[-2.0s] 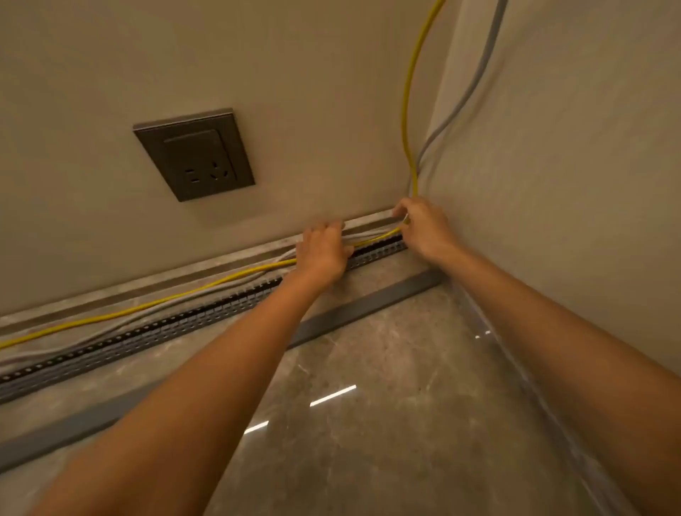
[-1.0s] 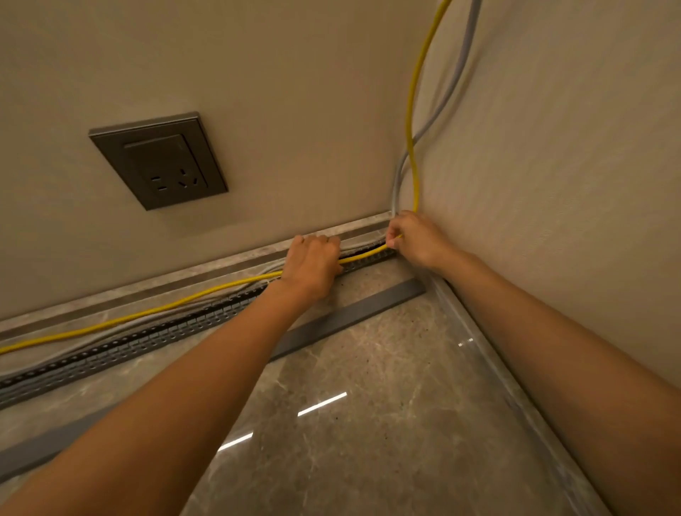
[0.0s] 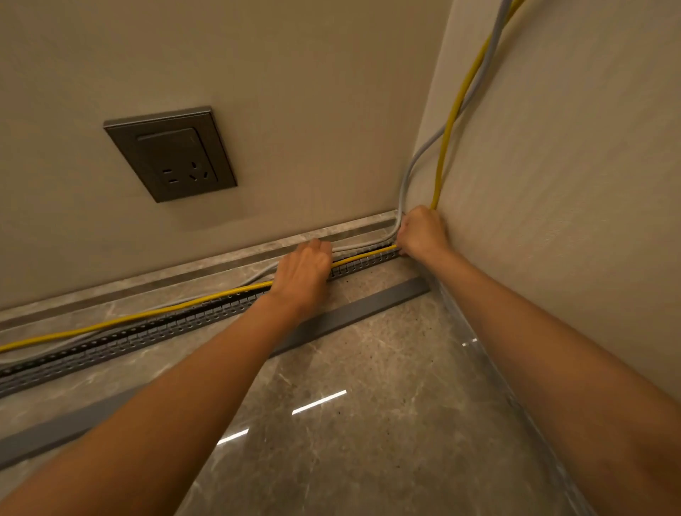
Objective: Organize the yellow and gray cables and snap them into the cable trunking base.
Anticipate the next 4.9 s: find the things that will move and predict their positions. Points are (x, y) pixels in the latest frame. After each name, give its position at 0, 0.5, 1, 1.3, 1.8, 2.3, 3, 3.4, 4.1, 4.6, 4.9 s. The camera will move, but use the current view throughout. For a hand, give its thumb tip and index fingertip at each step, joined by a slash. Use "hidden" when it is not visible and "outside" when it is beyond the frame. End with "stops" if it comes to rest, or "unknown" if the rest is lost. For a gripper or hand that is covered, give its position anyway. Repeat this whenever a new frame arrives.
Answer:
yellow cable: (360, 256) (259, 290) (265, 289) (262, 290) (258, 292) (274, 289) (282, 287) (267, 294) (173, 317) (197, 316) (205, 315)
gray cable: (360, 247) (362, 248) (366, 253) (366, 258) (364, 262) (367, 264) (301, 279) (268, 287) (266, 289) (287, 290) (301, 288)
gray slotted cable trunking base: (197, 318) (197, 318) (197, 318) (197, 318) (197, 318) (197, 318) (197, 318) (197, 318) (197, 318) (197, 318) (137, 351)
left hand: (315, 266)/(321, 254) (334, 268)/(319, 255) (329, 258)/(328, 253) (334, 262)/(329, 259) (317, 290)/(316, 288) (321, 294)/(324, 285) (256, 264)/(260, 269) (256, 288)/(246, 296) (242, 297)/(238, 299) (265, 294)/(266, 286) (274, 285)/(277, 276)
right hand: (404, 233)/(401, 233) (406, 229)/(400, 217) (405, 240)/(390, 242) (399, 244)/(392, 246) (397, 242)/(398, 237) (406, 244)/(397, 241) (343, 263)/(340, 253) (280, 296)/(283, 282) (284, 292)/(290, 269) (308, 281)/(306, 277) (323, 281)/(317, 278)

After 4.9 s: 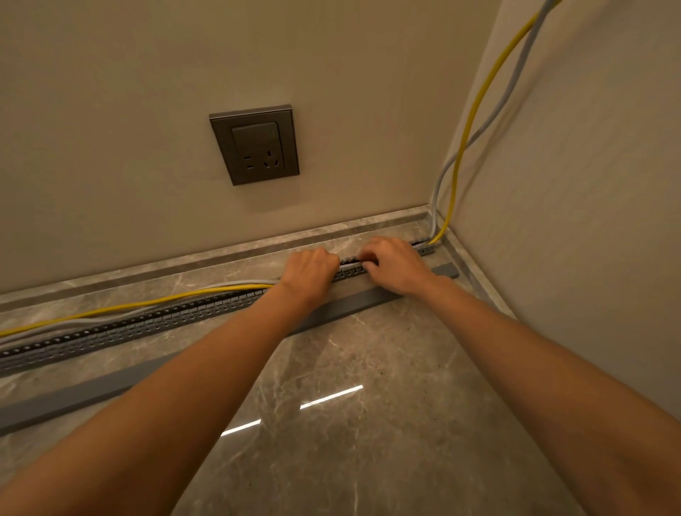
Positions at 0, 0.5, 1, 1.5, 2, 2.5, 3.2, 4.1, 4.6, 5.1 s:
yellow cable: (264, 286) (265, 287) (241, 286) (250, 285) (239, 288) (129, 310) (169, 310) (164, 312) (157, 314) (140, 317)
gray cable: (349, 265) (363, 263) (332, 269) (251, 281) (239, 281) (243, 287) (259, 288) (252, 294) stops
gray slotted cable trunking base: (218, 306) (229, 305) (206, 309) (85, 342) (85, 342) (85, 342) (85, 342) (85, 342) (112, 338) (51, 361)
left hand: (325, 262)/(325, 256) (335, 278)/(342, 265) (292, 267)/(300, 254) (237, 279)/(223, 292) (225, 292)/(215, 291) (204, 283)/(212, 267) (232, 290)/(240, 282) (223, 313)/(241, 283) (223, 299)/(232, 290) (211, 305)/(227, 292)
right hand: (366, 261)/(359, 260) (389, 262)/(387, 254) (370, 256)/(364, 255) (258, 283)/(252, 273) (253, 285)/(251, 280) (266, 284)/(260, 283) (273, 278)/(271, 280) (275, 301)/(260, 280) (275, 288)/(270, 285) (279, 290)/(287, 284)

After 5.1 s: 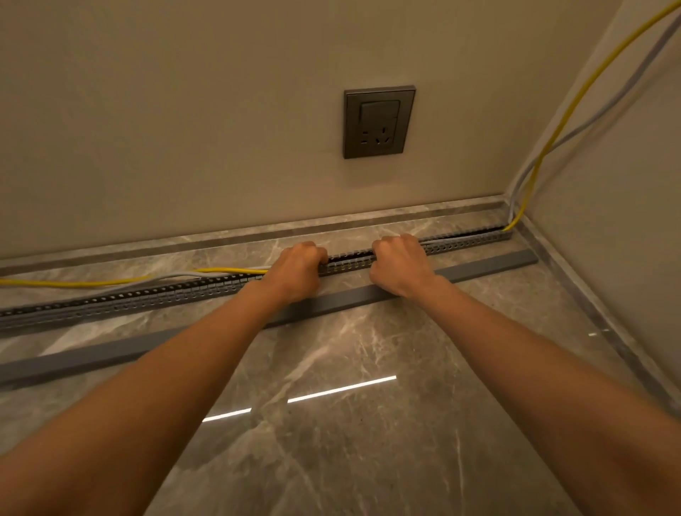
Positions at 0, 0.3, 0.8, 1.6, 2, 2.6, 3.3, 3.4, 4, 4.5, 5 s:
yellow cable: (253, 271) (276, 270) (250, 272) (238, 277) (240, 277) (161, 292) (145, 294) (147, 296) (111, 295) (159, 292) (154, 295)
gray cable: (349, 261) (294, 265) (250, 269) (238, 273) (240, 272) (252, 277) (268, 275) (273, 275) (219, 282) (164, 281) (155, 286)
gray slotted cable trunking base: (229, 285) (161, 296) (161, 296) (161, 296) (161, 296) (161, 296) (248, 283) (256, 282) (197, 294) stops
left hand: (313, 267)/(323, 258) (253, 258)/(263, 255) (229, 279)/(223, 269) (198, 288)/(193, 284) (206, 275)/(215, 261) (218, 278)/(224, 271) (217, 280)/(224, 274) (221, 284)/(228, 274) (168, 271)/(180, 254) (151, 283)/(144, 283) (144, 287)/(137, 285)
right hand: (378, 257)/(380, 254) (322, 255)/(322, 246) (272, 272)/(268, 261) (271, 269)/(268, 262) (270, 278)/(266, 264) (275, 281)/(275, 271) (301, 276)/(301, 265) (310, 278)/(310, 265) (255, 268)/(250, 259) (170, 291)/(171, 267) (170, 285)/(174, 274)

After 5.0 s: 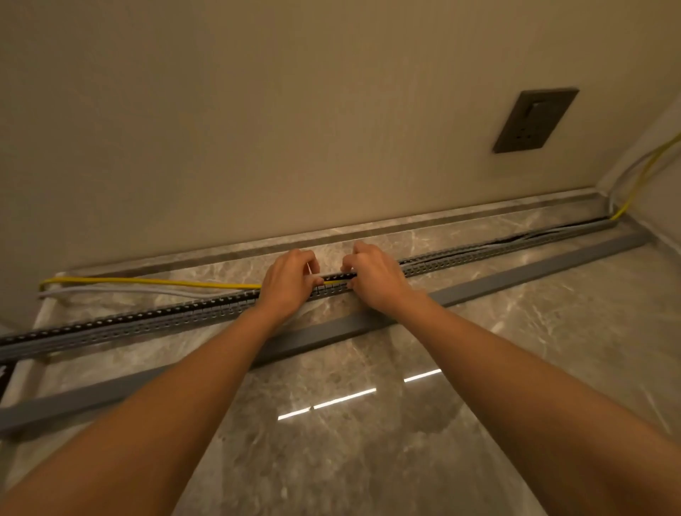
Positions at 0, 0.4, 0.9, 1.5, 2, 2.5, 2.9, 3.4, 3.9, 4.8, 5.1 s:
yellow cable: (332, 283) (244, 288) (241, 289) (261, 287) (224, 288) (230, 284) (234, 283) (238, 287) (152, 290) (167, 291) (167, 289)
gray cable: (332, 275) (334, 278) (332, 284) (351, 276) (329, 274) (327, 271) (234, 278) (239, 277) (246, 288) (319, 275) (314, 274)
gray slotted cable trunking base: (328, 289) (328, 289) (328, 289) (328, 289) (347, 279) (351, 275) (346, 273) (347, 273) (350, 273) (336, 276) (333, 274)
left hand: (321, 276)/(314, 274) (322, 283)/(314, 280) (315, 270)/(319, 267) (244, 272)/(233, 285) (207, 303)/(197, 285) (201, 283)/(200, 281) (204, 286)/(203, 283) (205, 285)/(207, 280) (219, 285)/(219, 279) (279, 277)/(282, 273) (269, 281)/(276, 282)
right hand: (352, 272)/(345, 263) (355, 272)/(354, 271) (359, 272)/(350, 267) (271, 300)/(267, 275) (257, 288)/(255, 284) (266, 282)/(261, 281) (265, 279)/(259, 269) (262, 272)/(258, 272) (266, 290)/(262, 281) (354, 282)/(347, 265) (351, 275)/(347, 263)

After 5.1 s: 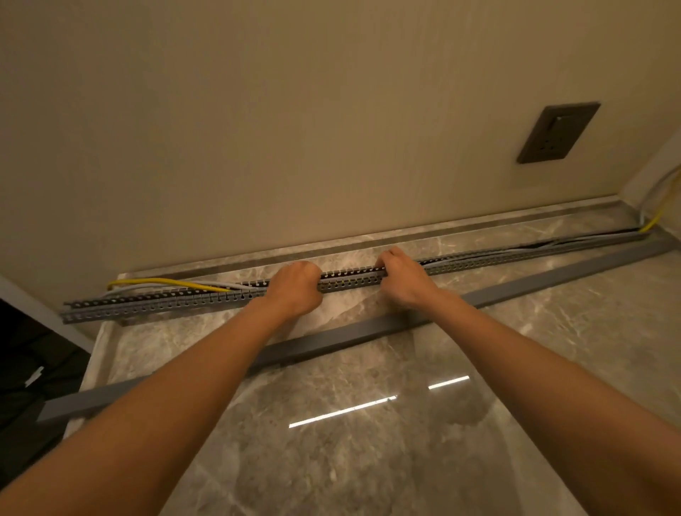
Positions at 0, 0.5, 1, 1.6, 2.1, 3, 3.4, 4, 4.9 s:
yellow cable: (218, 289) (239, 288) (226, 287) (213, 291) (174, 283) (181, 285) (171, 288) (119, 340) (123, 367)
gray cable: (349, 277) (245, 283) (228, 285) (211, 286) (263, 283) (266, 280) (257, 279) (168, 285) (182, 285)
gray slotted cable trunking base: (362, 279) (348, 280) (325, 283) (317, 282) (304, 284) (269, 287) (250, 288) (247, 290) (261, 290)
left hand: (308, 283)/(314, 285) (211, 278)/(214, 280) (182, 289)/(164, 283) (150, 320)/(148, 315) (108, 273)/(122, 275) (111, 281)/(123, 302) (80, 261)/(87, 285) (85, 280)/(64, 311) (81, 262)/(93, 282)
right hand: (385, 278)/(379, 267) (254, 289)/(253, 271) (218, 293)/(223, 287) (219, 287)/(228, 284) (179, 296)/(170, 276) (132, 299)/(127, 284) (135, 298)/(139, 288) (142, 289)/(149, 290) (167, 288)/(172, 279)

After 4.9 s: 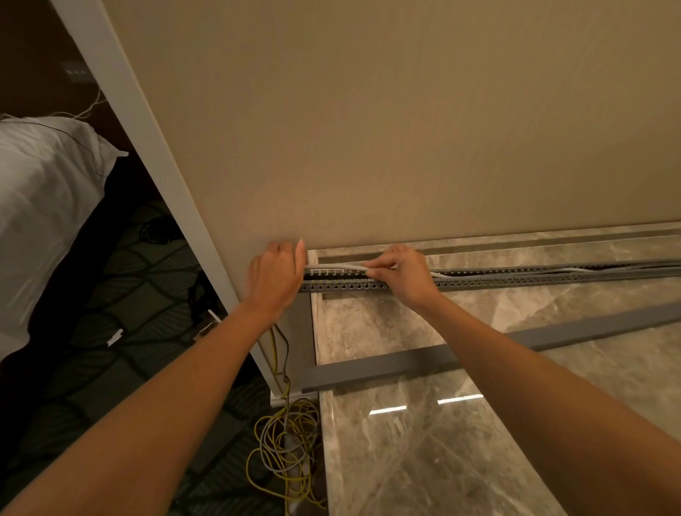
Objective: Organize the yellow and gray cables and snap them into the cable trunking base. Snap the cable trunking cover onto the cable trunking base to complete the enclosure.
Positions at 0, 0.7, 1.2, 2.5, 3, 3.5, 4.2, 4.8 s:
yellow cable: (273, 340) (266, 291) (260, 288) outside stops
gray cable: (340, 266) (376, 278) (410, 278) (669, 267) stops
gray slotted cable trunking base: (479, 280) (488, 274) (502, 271) (430, 271) stops
long gray cable trunking cover: (527, 339) (527, 339) (527, 339) outside outside outside outside outside
left hand: (300, 236)/(292, 256) (339, 306)/(339, 295) (383, 273)/(389, 269) (662, 330)/(630, 305) (668, 289)/(652, 280) outside outside outside
right hand: (368, 269)/(365, 260) (403, 285)/(400, 275) (449, 290)/(432, 272) outside outside outside outside outside

